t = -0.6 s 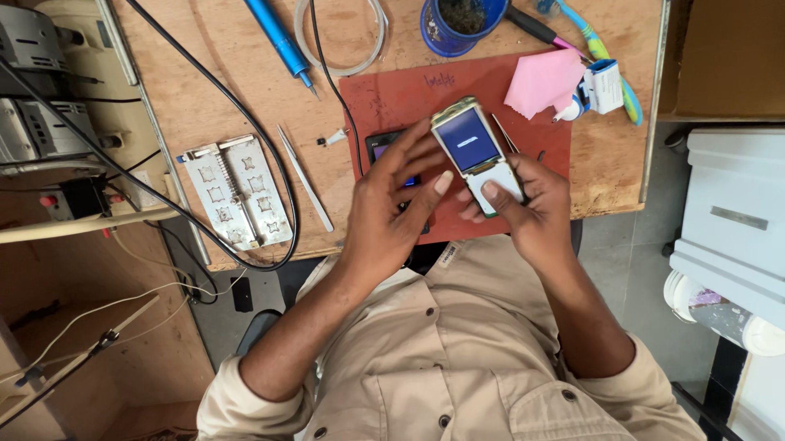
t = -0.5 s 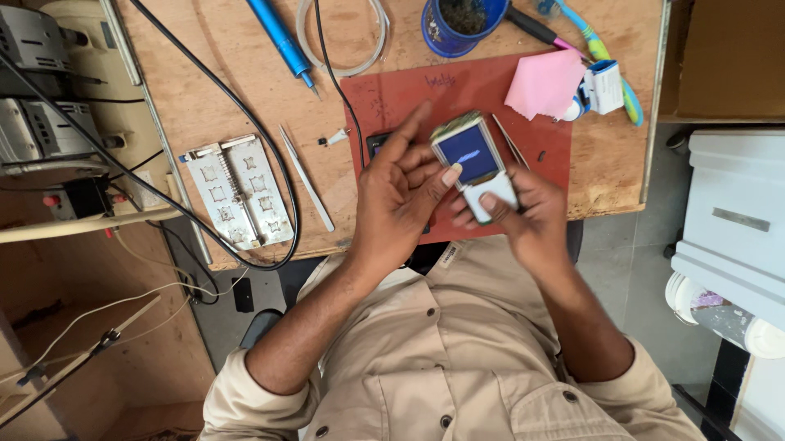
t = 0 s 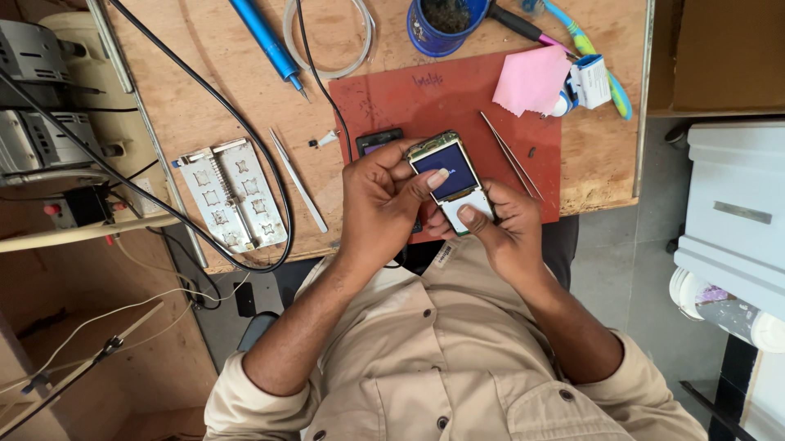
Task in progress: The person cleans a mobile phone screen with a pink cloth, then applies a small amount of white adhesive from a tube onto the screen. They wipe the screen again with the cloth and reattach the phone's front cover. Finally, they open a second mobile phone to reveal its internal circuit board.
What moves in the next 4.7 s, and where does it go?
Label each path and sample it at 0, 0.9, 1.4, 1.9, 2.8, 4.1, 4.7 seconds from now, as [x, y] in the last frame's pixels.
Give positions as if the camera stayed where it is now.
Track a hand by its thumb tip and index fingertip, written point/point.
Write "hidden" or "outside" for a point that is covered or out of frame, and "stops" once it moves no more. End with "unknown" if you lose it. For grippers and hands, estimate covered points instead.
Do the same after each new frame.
phone body with screen and green circuit board: [450, 183] [427, 195] [422, 185] [419, 190] [424, 167] [414, 190] [381, 229]
black phone rear housing: hidden [433, 194] [424, 186] [425, 186] [431, 167] [553, 158] [513, 169]
small black phone battery: hidden [433, 222] [427, 220] [427, 222] [562, 140] hidden hidden
left hand: [444, 169]/[444, 146] [415, 158]/[460, 135] [400, 155]/[451, 120] [406, 159]/[450, 140] [380, 142]/[434, 105] [399, 165]/[426, 107] [352, 223]/[389, 152]
right hand: [462, 206]/[448, 197] [425, 250]/[434, 196] [429, 244]/[426, 190] [429, 238]/[425, 190] [519, 188]/[543, 140] [608, 153]/[607, 139] [490, 268]/[499, 210]

